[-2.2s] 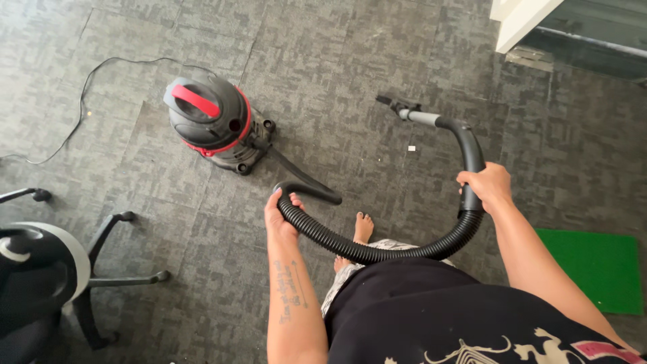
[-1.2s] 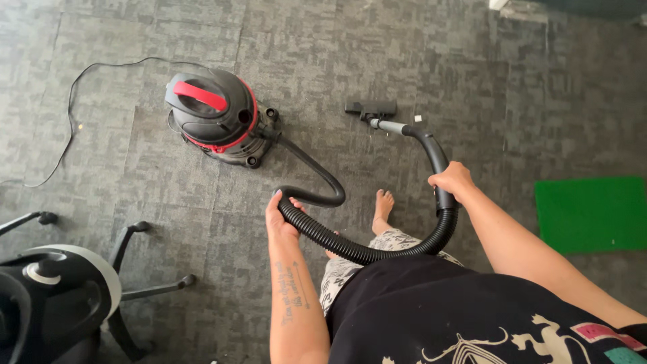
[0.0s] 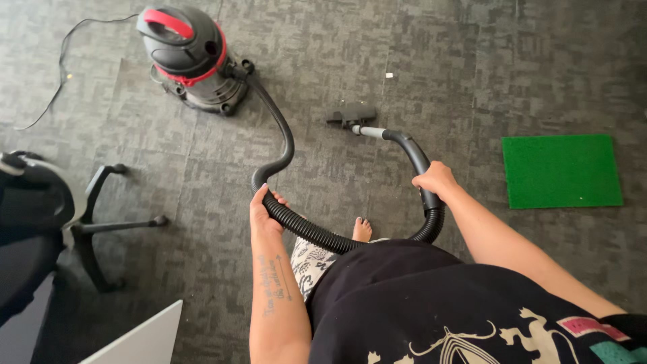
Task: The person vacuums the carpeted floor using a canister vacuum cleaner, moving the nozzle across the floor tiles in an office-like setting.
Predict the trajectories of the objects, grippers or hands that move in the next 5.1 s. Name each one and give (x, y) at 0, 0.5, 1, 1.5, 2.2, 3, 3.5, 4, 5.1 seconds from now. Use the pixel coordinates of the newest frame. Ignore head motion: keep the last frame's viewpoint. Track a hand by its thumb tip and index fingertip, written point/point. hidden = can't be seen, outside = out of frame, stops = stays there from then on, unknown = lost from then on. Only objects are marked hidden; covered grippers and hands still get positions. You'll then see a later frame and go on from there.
vacuum wand with floor nozzle: (398, 138) (398, 180) (413, 231) (439, 263) (448, 293) (434, 320) (442, 308) (439, 301) (433, 315)
black ribbed vacuum hose: (273, 207) (261, 256) (279, 277) (317, 313) outside outside outside outside outside
grey and red vacuum canister: (192, 56) (192, 56) (192, 56) (229, 164) (256, 221) (235, 155) stops
left hand: (264, 184)/(269, 193) (262, 240)/(263, 249) (285, 267)/(286, 275) (322, 299)/(323, 307) outside outside outside outside outside
right hand: (417, 184)/(426, 177) (413, 224)/(421, 221) (435, 282)/(443, 274) (467, 315)/(474, 304) (470, 344)/(479, 333) (448, 362)/(451, 358) (461, 350)/(450, 331) (455, 344)/(458, 333) outside/(450, 348)

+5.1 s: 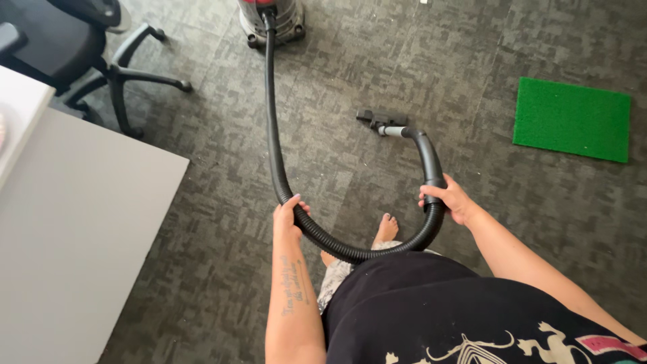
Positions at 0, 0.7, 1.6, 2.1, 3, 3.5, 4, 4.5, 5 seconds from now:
vacuum wand with floor nozzle: (417, 135) (418, 139) (404, 113) (397, 131) (391, 180) (409, 220) (416, 249) (384, 266) (357, 301)
black ribbed vacuum hose: (286, 199) (288, 197) (286, 199) (283, 203) (278, 212) (299, 227) (289, 280) (245, 301) (221, 302)
grey and red vacuum canister: (271, 18) (271, 18) (271, 18) (271, 18) (271, 18) (271, 18) (265, 90) (235, 100) (202, 103)
left hand: (297, 194)/(296, 198) (295, 188)/(293, 195) (292, 192)/(292, 198) (290, 197)/(290, 203) (287, 203)/(288, 209) (310, 218)/(308, 222) (301, 271)/(300, 276) (258, 297)/(255, 298) (234, 300)/(232, 300)
right hand: (424, 186)/(426, 178) (415, 164)/(418, 168) (411, 144)/(416, 142) (408, 163)/(411, 163) (400, 214)/(405, 215) (417, 253)/(422, 254) (421, 285)/(424, 287) (381, 299)/(384, 302) (349, 335)/(353, 339)

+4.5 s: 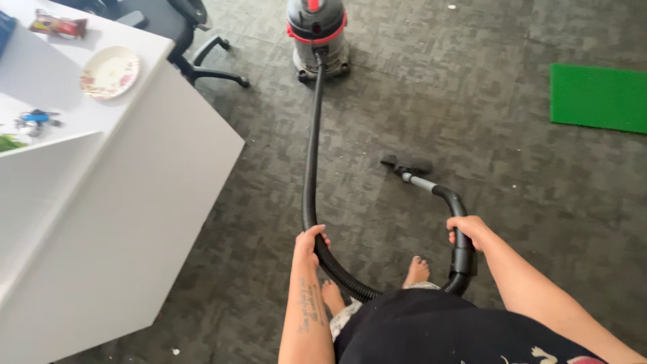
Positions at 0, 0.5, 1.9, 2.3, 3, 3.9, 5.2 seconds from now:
vacuum wand with floor nozzle: (444, 192) (420, 224) (445, 249) (438, 206) (408, 170) (451, 110) outside
black ribbed vacuum hose: (311, 227) (290, 227) (304, 249) (290, 222) (267, 211) (319, 139) outside
grey and red vacuum canister: (318, 35) (294, 35) (321, 57) stops
left hand: (324, 224)/(320, 227) (303, 224)/(300, 227) (317, 242)/(316, 249) (300, 214)/(300, 220) (273, 201)/(273, 207) (325, 125)/(325, 133) outside
right hand: (442, 224)/(445, 227) (413, 257)/(416, 261) (450, 285)/(455, 286) (438, 252)/(445, 254) (413, 212)/(419, 213) (453, 150)/(458, 152) (443, 4)/(445, 10)

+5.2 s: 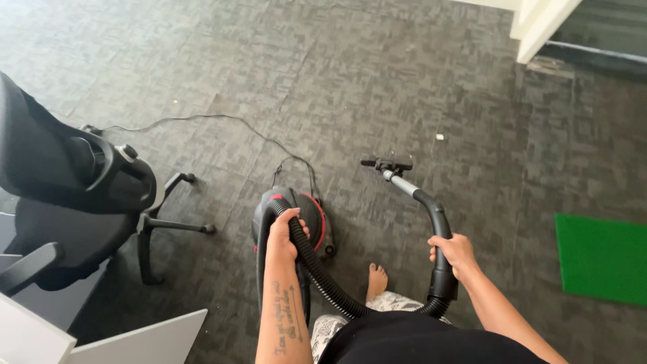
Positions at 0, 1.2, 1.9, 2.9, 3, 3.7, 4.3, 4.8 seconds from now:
vacuum wand with floor nozzle: (426, 199) (392, 99) (382, 26) outside outside outside outside outside
black ribbed vacuum hose: (288, 217) (276, 121) (279, 63) (261, 4) outside outside (253, 10) (245, 29)
left hand: (297, 209)/(296, 215) (280, 111)/(284, 120) (280, 53)/(284, 60) outside outside outside (238, 9)/(246, 6) (232, 26)/(240, 24)
right hand: (430, 239)/(433, 241) (399, 131)/(404, 134) (389, 53)/(394, 58) outside outside outside outside outside

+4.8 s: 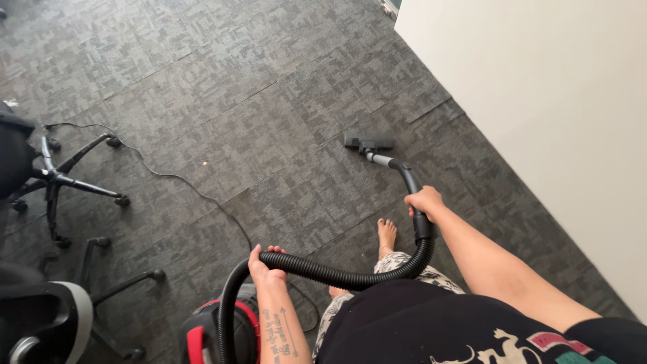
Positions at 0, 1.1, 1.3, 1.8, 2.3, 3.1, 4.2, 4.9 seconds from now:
vacuum wand with floor nozzle: (399, 166) (440, 270) (449, 289) (440, 333) outside outside outside outside
black ribbed vacuum hose: (268, 260) (310, 335) (312, 360) outside outside outside outside outside
left hand: (257, 241)/(267, 246) (300, 314)/(311, 320) (302, 337)/(314, 343) outside outside outside outside outside
right hand: (406, 201)/(411, 200) (455, 313)/(459, 309) (463, 335)/(469, 328) outside outside outside outside outside

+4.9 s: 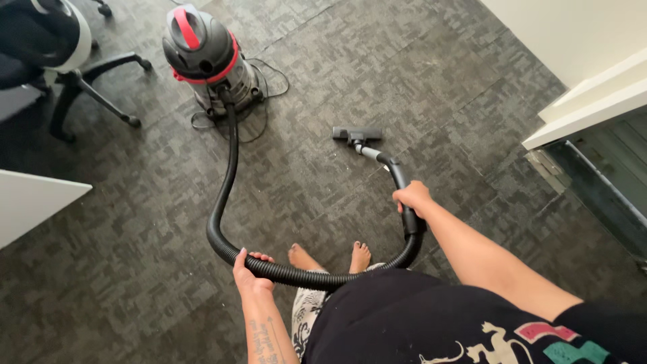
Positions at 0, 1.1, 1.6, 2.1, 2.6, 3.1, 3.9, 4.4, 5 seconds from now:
vacuum wand with floor nozzle: (389, 162) (332, 200) (296, 192) (290, 200) (257, 239) (262, 281) (235, 336) outside outside
black ribbed vacuum hose: (249, 263) (159, 318) (109, 282) (119, 235) (114, 219) (122, 245) (78, 310) (46, 360) outside
grey and red vacuum canister: (209, 59) (209, 59) (209, 59) (209, 59) (209, 59) (209, 59) (209, 59) (61, 196) (47, 241)
left hand: (242, 247)/(250, 254) (153, 302)/(165, 306) (105, 266)/(113, 274) (121, 217)/(125, 226) (122, 202)/(122, 212) (132, 229)/(128, 239) (86, 295)/(87, 306) (55, 345)/(55, 356) outside
right hand: (398, 199)/(401, 200) (324, 228)/(328, 229) (282, 210)/(289, 212) (274, 230)/(279, 233) (236, 274)/(242, 278) (242, 318)/(249, 321) outside outside outside

